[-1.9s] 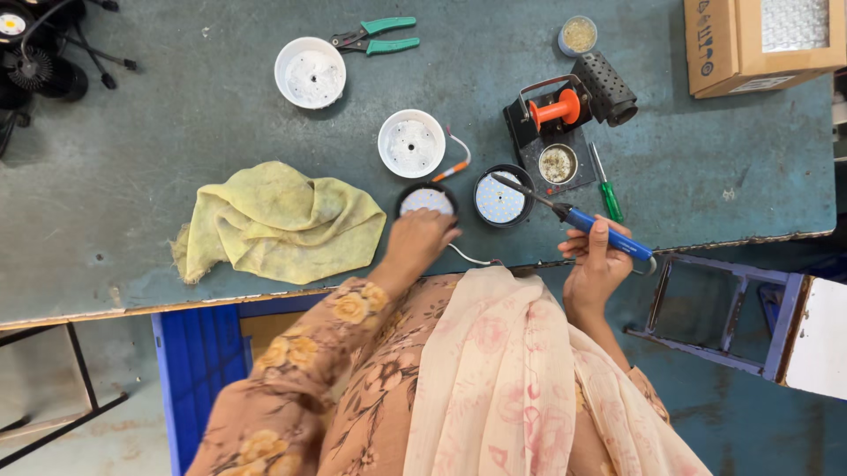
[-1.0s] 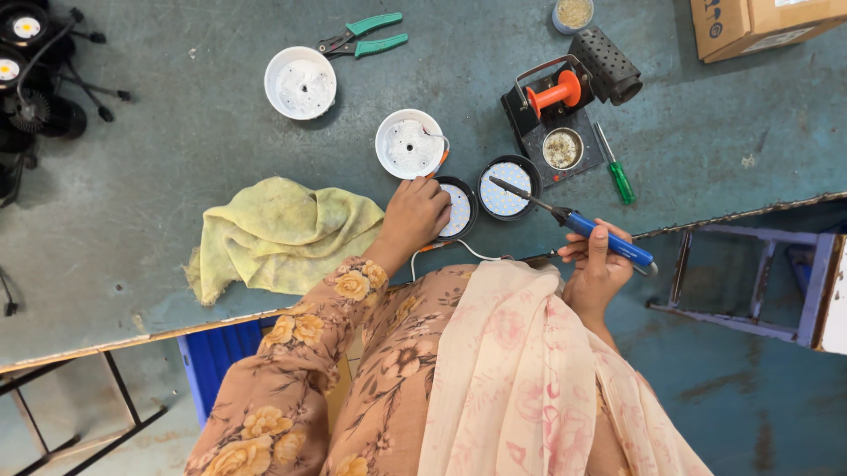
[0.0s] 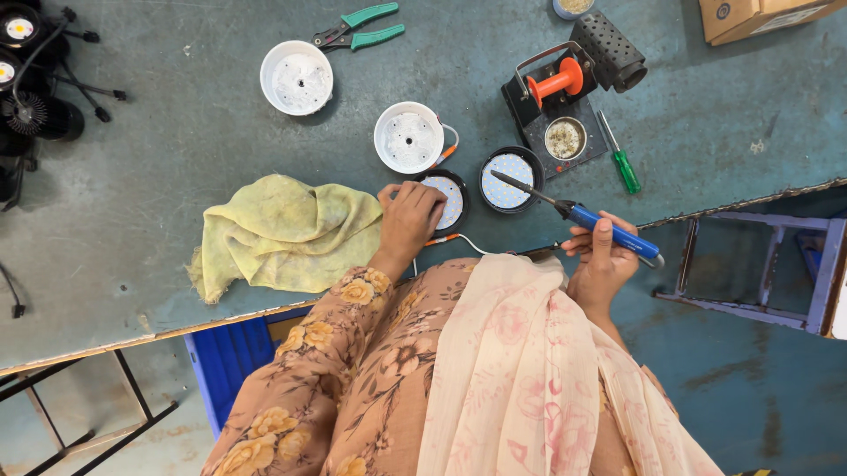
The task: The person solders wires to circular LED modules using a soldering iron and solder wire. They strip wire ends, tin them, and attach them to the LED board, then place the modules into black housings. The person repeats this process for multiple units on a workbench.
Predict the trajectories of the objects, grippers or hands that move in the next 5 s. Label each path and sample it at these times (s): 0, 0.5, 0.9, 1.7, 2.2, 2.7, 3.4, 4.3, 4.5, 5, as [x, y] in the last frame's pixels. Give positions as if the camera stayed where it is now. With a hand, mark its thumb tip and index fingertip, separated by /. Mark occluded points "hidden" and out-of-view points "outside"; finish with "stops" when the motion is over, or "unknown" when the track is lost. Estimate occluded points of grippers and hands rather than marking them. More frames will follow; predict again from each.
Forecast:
blue-handled soldering iron: [580, 214] [572, 218] [570, 220] [553, 223] [536, 218] [546, 213] [532, 216] [503, 221] stops
left hand: [444, 204]/[440, 200] [441, 205]/[438, 203] [439, 206]/[436, 198] [422, 212]/[422, 203] [426, 209]/[420, 198] [428, 205]/[428, 199] [428, 210]/[425, 204] stops
right hand: [605, 221]/[602, 214] [597, 224]/[594, 216] [593, 226]/[594, 218] [570, 230]/[577, 220] [552, 224]/[558, 215] [562, 220]/[570, 211] [546, 221]/[554, 211] [513, 228]/[523, 218] stops

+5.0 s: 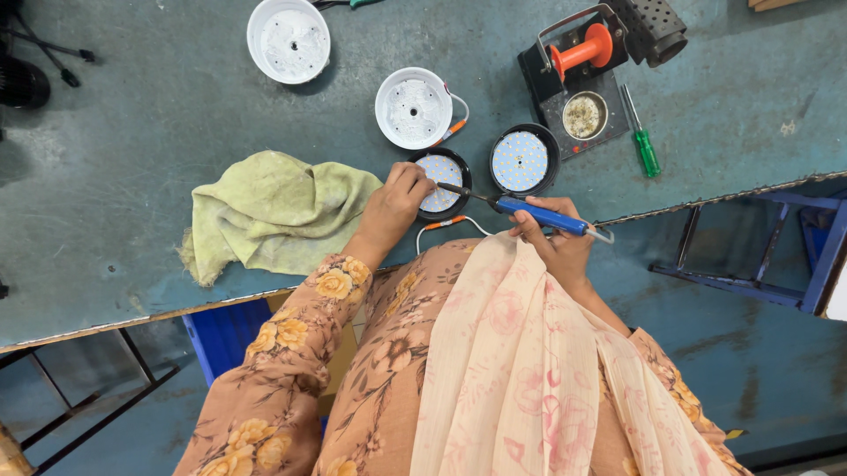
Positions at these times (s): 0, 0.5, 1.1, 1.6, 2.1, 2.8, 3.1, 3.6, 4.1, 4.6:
right hand: [521, 213]/[532, 202] [523, 217]/[533, 204] [521, 217]/[531, 204] [512, 225]/[523, 210] [503, 233]/[515, 217] stops

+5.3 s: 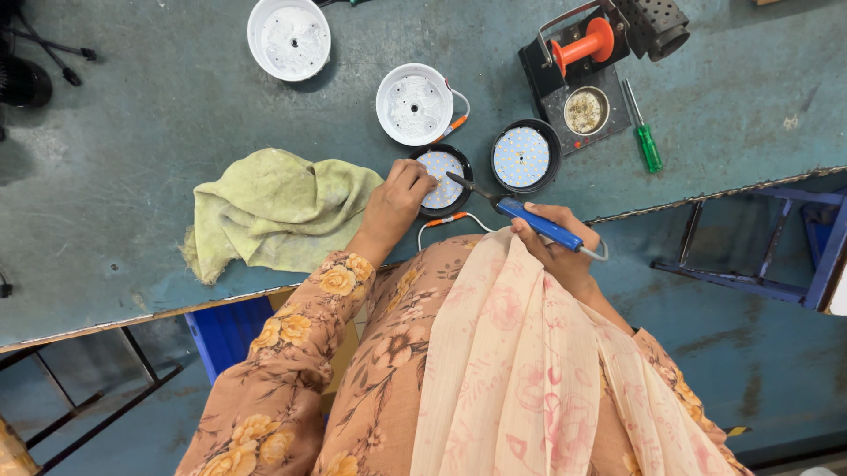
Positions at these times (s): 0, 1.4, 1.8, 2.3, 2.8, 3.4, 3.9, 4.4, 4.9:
blue-handled soldering iron: [510, 208] [605, 175] [686, 168] [712, 97] [672, 60] stops
round black LED module: [439, 180] [439, 180] [439, 180] [439, 180] [436, 181] [440, 181] [324, 121] [171, 117] [163, 115]
left hand: [431, 188]/[429, 183] [423, 173]/[423, 171] [423, 171]/[427, 166] [406, 145]/[394, 146] [415, 183]/[398, 162] [408, 174]/[402, 166] [292, 126]/[299, 118] [160, 124]/[169, 127] [169, 127]/[152, 123]
right hand: [518, 222]/[530, 209] [638, 185]/[630, 177] [715, 181]/[708, 175] [739, 103]/[746, 100] [677, 63]/[697, 52] [621, 147]/[631, 129] [584, 159]/[591, 142] [564, 155]/[572, 136] [552, 145]/[559, 124]

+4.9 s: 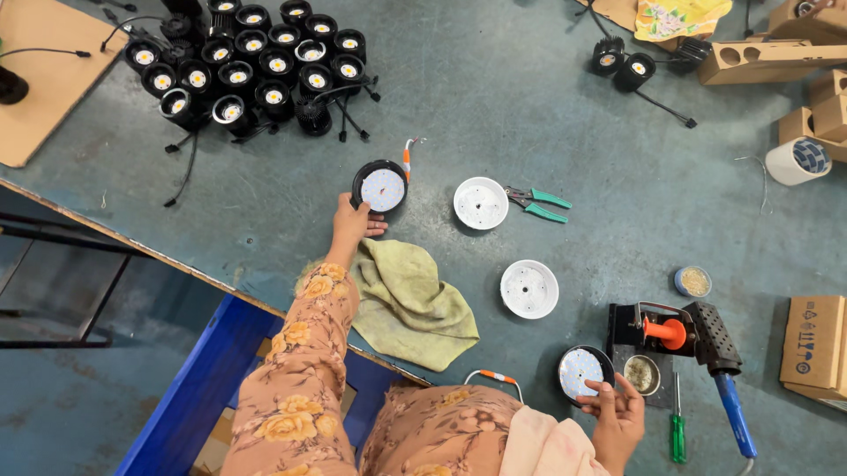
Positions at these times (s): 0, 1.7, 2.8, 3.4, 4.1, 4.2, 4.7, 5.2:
round black LED module: [380, 188] outside hidden hidden hidden hidden hidden hidden
white cable with orange bands: [496, 376] [496, 376] [496, 376] [477, 372] [554, 392] [562, 394] [575, 434] [523, 380]
left hand: [371, 194]/[359, 184] [407, 29]/[407, 38] [482, 347]/[482, 332] [537, 416]/[535, 406] [556, 403]/[556, 402] [567, 409]/[566, 406] [585, 427]/[581, 433] [590, 455]/[582, 445]
right hand: [607, 382]/[617, 370] [589, 344]/[599, 338] [613, 441]/[623, 431] [587, 441]/[588, 429] [582, 405]/[567, 393] [581, 406]/[568, 396] [601, 443]/[607, 439] [601, 451]/[604, 461]

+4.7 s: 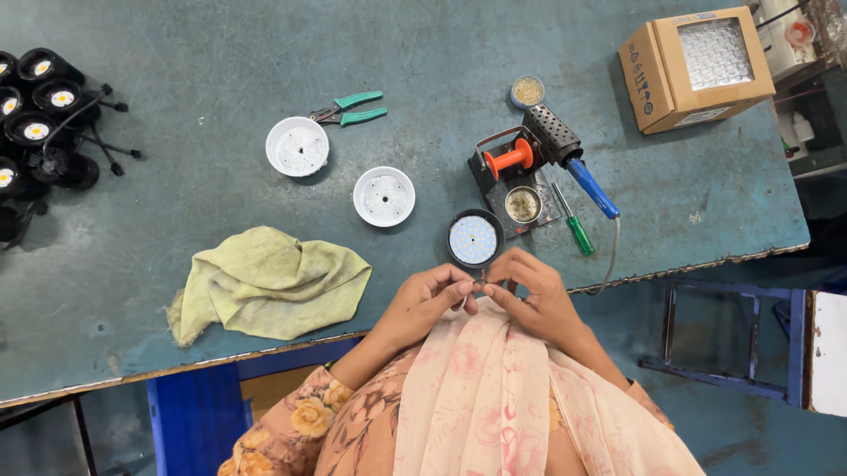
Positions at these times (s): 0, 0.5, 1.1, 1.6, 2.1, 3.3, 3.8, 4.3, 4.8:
white cable with orange bands: [467, 296] [399, 284] [453, 267] [493, 278] [483, 301] [488, 308] [495, 308] [491, 303] [492, 301]
left hand: [468, 286]/[476, 291] [477, 307]/[470, 303] [454, 275]/[452, 270] [479, 282]/[482, 271] [482, 295]/[477, 277] [484, 294]/[481, 280] [492, 298]/[486, 290] [491, 292]/[484, 293] [498, 288]/[483, 286]
right hand: [487, 290]/[491, 283] [493, 295]/[501, 301] [541, 270]/[538, 272] [496, 277]/[489, 274] [487, 286]/[489, 275] [504, 283]/[512, 275] [506, 293]/[509, 284] [508, 305]/[507, 297] [504, 294]/[510, 285]

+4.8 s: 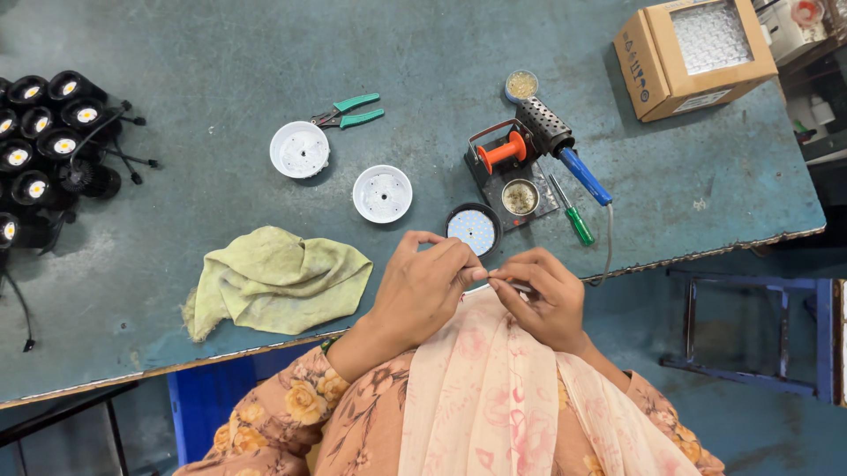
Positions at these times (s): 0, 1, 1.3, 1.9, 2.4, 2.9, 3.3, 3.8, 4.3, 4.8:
round black LED module: [471, 230] [472, 236] [482, 246] [483, 253] [483, 261] [482, 263] [483, 263] [482, 264] [482, 275] [479, 278]
white cable with orange bands: [480, 287] [529, 306] [495, 297] stops
left hand: [483, 272]/[469, 272] [477, 232]/[469, 218] [439, 247]/[484, 249] [447, 278]/[464, 272] [452, 287]/[467, 274] [447, 287]/[468, 272] [448, 289]/[468, 278] [448, 292]/[466, 275] [449, 304]/[461, 288] [443, 308]/[457, 290]
right hand: [494, 281]/[500, 272] [536, 283]/[536, 279] [508, 279]/[507, 270] [504, 283]/[503, 276] [505, 287]/[504, 284] [501, 289]/[505, 281] [504, 286]/[509, 278] [500, 291]/[502, 281] [502, 300]/[495, 293] [501, 293]/[499, 292]

